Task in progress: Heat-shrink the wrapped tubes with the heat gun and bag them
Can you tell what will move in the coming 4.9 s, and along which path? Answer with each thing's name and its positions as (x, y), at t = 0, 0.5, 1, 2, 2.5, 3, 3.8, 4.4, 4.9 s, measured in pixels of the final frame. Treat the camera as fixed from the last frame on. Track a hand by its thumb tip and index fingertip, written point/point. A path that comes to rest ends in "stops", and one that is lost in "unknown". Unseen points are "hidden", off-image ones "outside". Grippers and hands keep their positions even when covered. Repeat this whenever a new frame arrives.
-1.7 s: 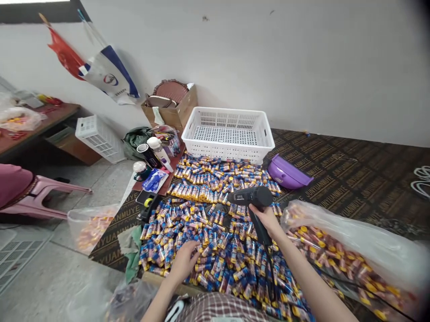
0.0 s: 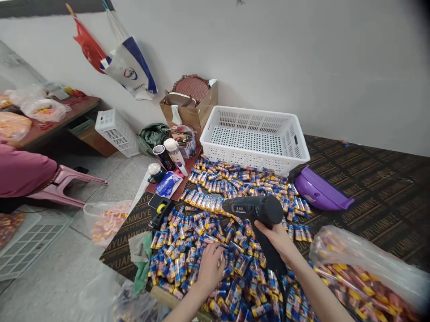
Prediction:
black heat gun: (257, 211) (236, 204) (302, 230) (223, 197) (246, 203) (262, 208) (220, 195) (277, 210) (258, 208)
left hand: (222, 259)/(227, 251) (205, 246)/(211, 242) (227, 205)/(226, 195) (183, 247)/(191, 247) (201, 203)/(197, 192) (204, 212)/(204, 202) (187, 238)/(190, 234) (224, 207)/(227, 200) (232, 248)/(237, 249)
right hand: (255, 222)/(253, 222) (234, 215)/(236, 214) (296, 243)/(297, 245) (219, 207)/(223, 207) (243, 212)/(245, 214) (260, 217)/(262, 224) (219, 204)/(221, 204) (275, 218)/(277, 224) (258, 215)/(259, 222)

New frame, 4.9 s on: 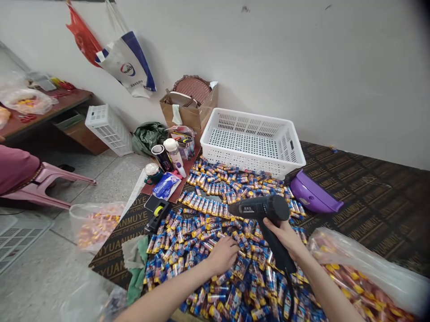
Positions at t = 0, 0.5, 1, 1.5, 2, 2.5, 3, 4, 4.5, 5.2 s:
black heat gun: (262, 211) (271, 215) (273, 211) (257, 202) (215, 195) (271, 207) (260, 206) (205, 189) (260, 211) (285, 218)
left hand: (234, 251)/(239, 252) (197, 197)/(197, 191) (203, 208)/(204, 206) (215, 234)/(220, 229) (207, 250)/(213, 253) (216, 210)/(214, 203) (200, 203)/(194, 194) (182, 235)/(186, 231) (185, 214)/(189, 211) (244, 254)/(246, 248)
right hand: (263, 218)/(262, 224) (270, 223)/(270, 229) (272, 219)/(272, 226) (255, 209)/(256, 214) (214, 203)/(216, 205) (269, 215)/(269, 221) (259, 213)/(259, 219) (203, 195)/(205, 195) (259, 219)/(259, 225) (283, 225)/(281, 232)

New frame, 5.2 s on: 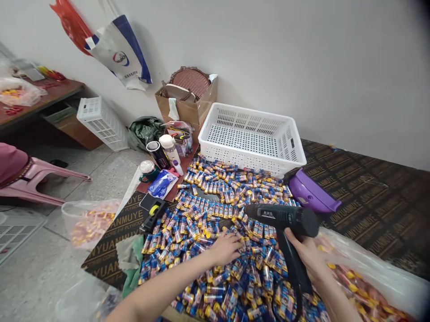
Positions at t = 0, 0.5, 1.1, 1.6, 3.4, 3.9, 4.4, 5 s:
black heat gun: (285, 220) (250, 214) (294, 223) (264, 217) (280, 214) (230, 203) (212, 196) (219, 204)
left hand: (241, 255)/(244, 248) (199, 206)/(197, 199) (219, 213)/(212, 202) (228, 245)/(233, 238) (208, 208)/(202, 197) (180, 217)/(182, 213) (167, 236)/(170, 233) (173, 232)/(176, 229)
right hand: (283, 228)/(281, 235) (250, 224)/(248, 224) (290, 231)/(289, 236) (261, 226)/(260, 226) (274, 224)/(275, 225) (228, 211)/(229, 214) (210, 204)/(213, 207) (216, 215)/(217, 213)

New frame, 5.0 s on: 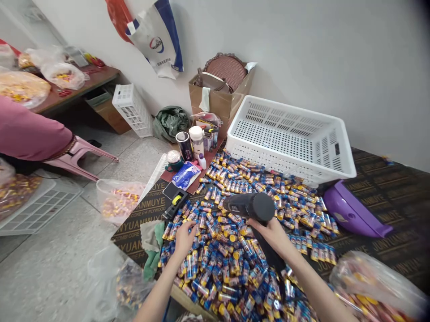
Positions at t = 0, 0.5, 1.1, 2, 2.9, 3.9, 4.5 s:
black heat gun: (252, 207) (351, 254) (287, 224) (300, 230) (327, 229) (395, 218) (414, 230)
left hand: (195, 226)/(197, 223) (255, 228)/(261, 217) (211, 202)/(214, 198) (198, 229)/(200, 227) (227, 224)/(227, 217) (210, 239)/(206, 235) (214, 246)/(209, 239)
right hand: (250, 220)/(247, 217) (346, 265)/(338, 261) (286, 233)/(281, 233) (300, 241)/(296, 246) (326, 237)/(317, 243) (375, 223)/(376, 225) (394, 234)/(395, 239)

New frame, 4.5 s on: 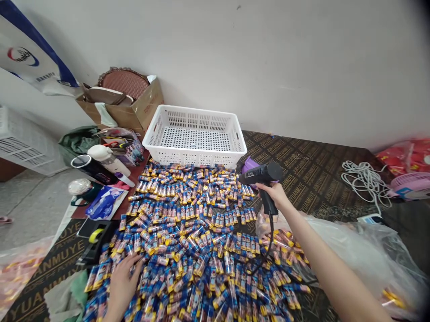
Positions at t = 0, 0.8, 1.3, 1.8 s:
black heat gun: (263, 177) (185, 164) (167, 179) (239, 183)
left hand: (142, 263)/(142, 259) (130, 268)/(133, 264) (130, 269)/(134, 265) (130, 284)/(133, 277)
right hand: (256, 184)/(259, 187) (182, 173)/(185, 170) (168, 190)/(168, 184) (234, 194)/(239, 195)

